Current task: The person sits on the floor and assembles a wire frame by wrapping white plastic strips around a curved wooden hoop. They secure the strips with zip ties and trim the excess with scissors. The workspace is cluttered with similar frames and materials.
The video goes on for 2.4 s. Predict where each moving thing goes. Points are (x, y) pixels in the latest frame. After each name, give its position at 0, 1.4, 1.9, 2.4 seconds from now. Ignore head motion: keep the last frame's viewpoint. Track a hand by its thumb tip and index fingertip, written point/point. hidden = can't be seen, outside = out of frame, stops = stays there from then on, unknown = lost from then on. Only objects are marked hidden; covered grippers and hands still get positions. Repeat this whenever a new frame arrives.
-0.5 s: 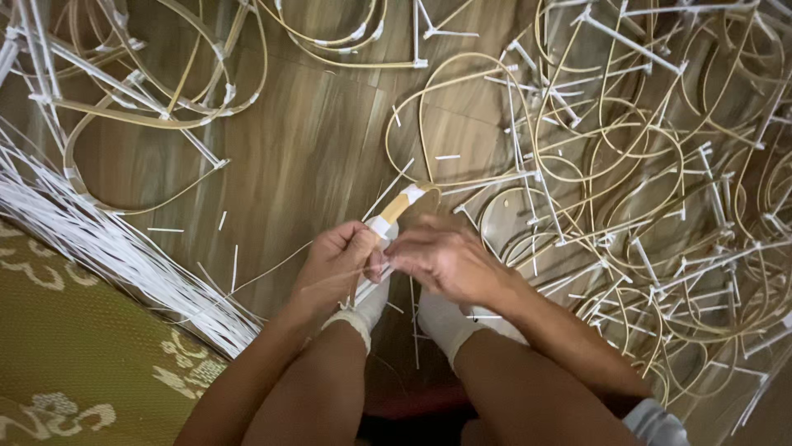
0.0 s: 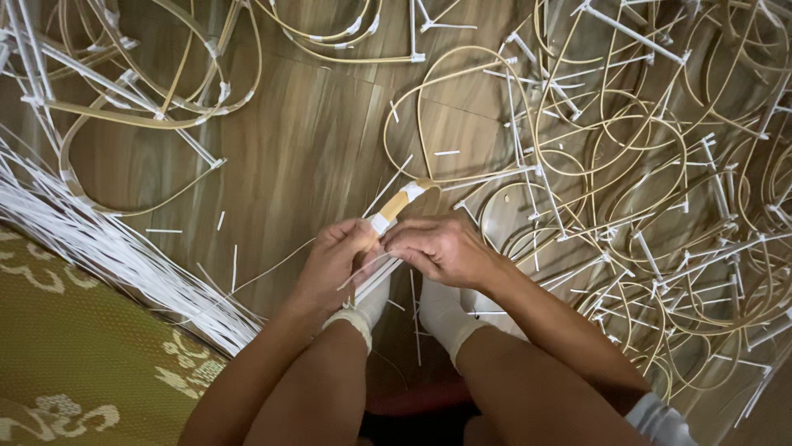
curved bamboo hoop frame: (392, 213) (344, 206) (331, 294) (251, 280)
white wrapping strip: (364, 270) (321, 160) (451, 263) (452, 326)
left hand: (367, 224)/(372, 244) (274, 174)/(274, 182) (395, 209)/(407, 188) (373, 248)/(379, 216)
right hand: (394, 254)/(392, 250) (412, 277)/(404, 265) (418, 218)/(404, 187) (405, 252)/(389, 234)

